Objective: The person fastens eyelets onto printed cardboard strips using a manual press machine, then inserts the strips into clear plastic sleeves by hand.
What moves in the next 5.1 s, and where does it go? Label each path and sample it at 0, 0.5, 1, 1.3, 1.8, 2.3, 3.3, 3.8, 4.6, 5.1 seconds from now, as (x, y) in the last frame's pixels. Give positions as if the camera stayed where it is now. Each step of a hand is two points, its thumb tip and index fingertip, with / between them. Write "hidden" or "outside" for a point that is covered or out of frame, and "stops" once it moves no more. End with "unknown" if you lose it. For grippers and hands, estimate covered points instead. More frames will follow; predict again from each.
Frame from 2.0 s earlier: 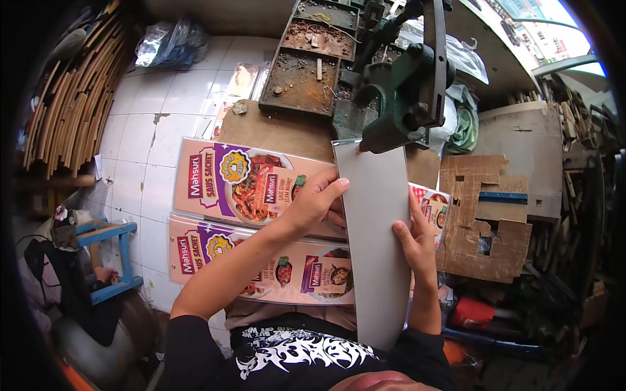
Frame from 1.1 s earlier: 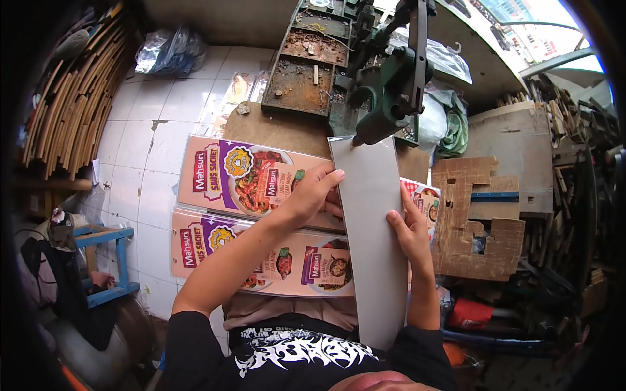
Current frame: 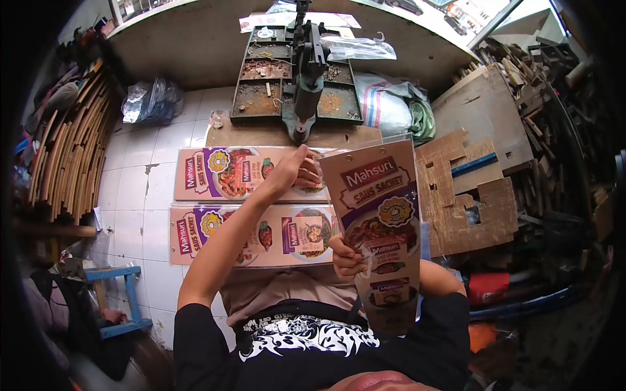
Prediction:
printed cardboard strip: (382, 239) (351, 260) (276, 237) (264, 182) (303, 270) (301, 244) (278, 237) stops
left hand: (303, 144)/(317, 159) (284, 223)/(295, 210) (170, 248)/(176, 233) (174, 210)/(175, 200) (217, 290)/(220, 279) (197, 270)/(201, 274) (181, 264)/(169, 257) stops
right hand: (373, 230)/(357, 256) (390, 224)/(314, 250) (443, 210)/(438, 196) (413, 198)/(410, 186) (429, 238)/(432, 228) (421, 222)/(426, 214) (407, 216)/(410, 209) stops

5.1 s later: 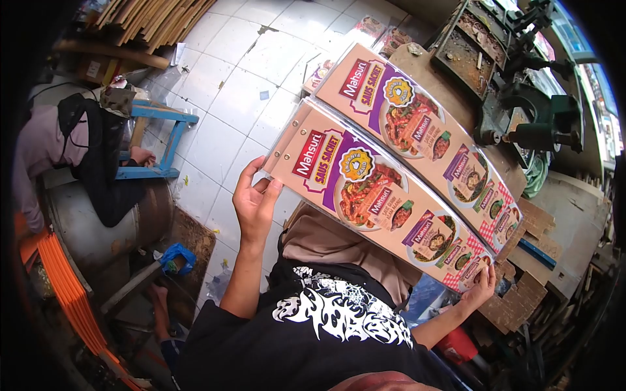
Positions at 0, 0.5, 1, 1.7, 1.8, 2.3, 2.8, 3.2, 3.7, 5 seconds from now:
left hand: (278, 181)/(264, 157) (282, 176)/(269, 150) (272, 170)/(257, 143) (464, 111)/(473, 96) (463, 112)/(471, 96) (465, 123)/(461, 109) (464, 122)/(458, 108) (464, 125)/(458, 117) (465, 126)/(458, 119) (464, 120)/(459, 115)
right hand: (486, 268)/(491, 263) (484, 269)/(488, 260) (485, 268)/(492, 260) (467, 172)/(479, 173) (466, 170)/(482, 170) (461, 164)/(473, 163) (458, 161)/(468, 161) (473, 160)/(483, 154) (481, 161)/(489, 156) (527, 146)/(524, 143)

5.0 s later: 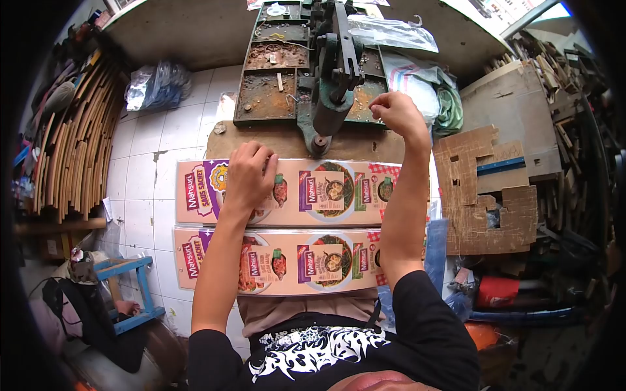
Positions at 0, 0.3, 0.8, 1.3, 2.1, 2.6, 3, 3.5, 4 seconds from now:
right hand: (373, 109)/(371, 108) (365, 106)/(367, 107) (374, 103)/(372, 102) (370, 114)/(371, 109) (373, 105)/(375, 101) (378, 103)/(380, 98) (375, 104)/(381, 100) (374, 106)/(379, 103) (378, 99)/(383, 98)

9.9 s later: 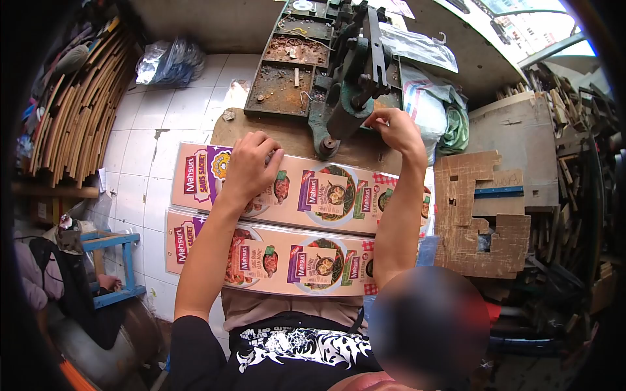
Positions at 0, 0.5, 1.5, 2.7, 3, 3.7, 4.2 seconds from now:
small metal eyelet: hidden hidden (399, 94) (427, 153) (425, 136) (386, 115) hidden
right hand: (374, 123)/(368, 122) (380, 120)/(372, 119) (404, 97)/(399, 92) (420, 159)/(441, 128) (419, 144)/(427, 121) (387, 116)/(387, 113) (386, 121)/(389, 121)

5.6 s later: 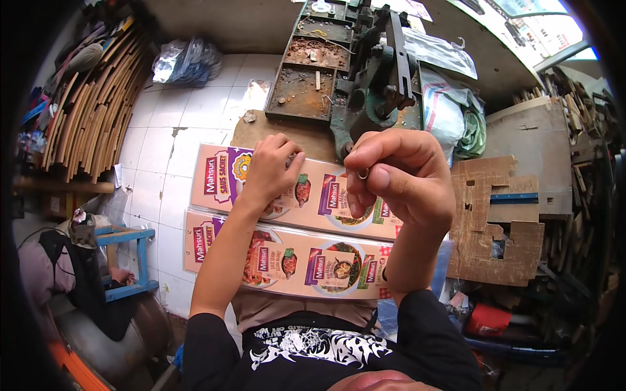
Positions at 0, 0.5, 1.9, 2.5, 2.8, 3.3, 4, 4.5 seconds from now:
small metal eyelet: (363, 174) (365, 178) (417, 118) hidden hidden hidden hidden hidden
right hand: (380, 178)/(350, 158) (380, 185)/(357, 166) (418, 119)/(419, 117) (418, 134)/(421, 132) (417, 134)/(421, 133) (427, 110)/(428, 111) (464, 99)/(458, 92) (464, 101)/(463, 92)

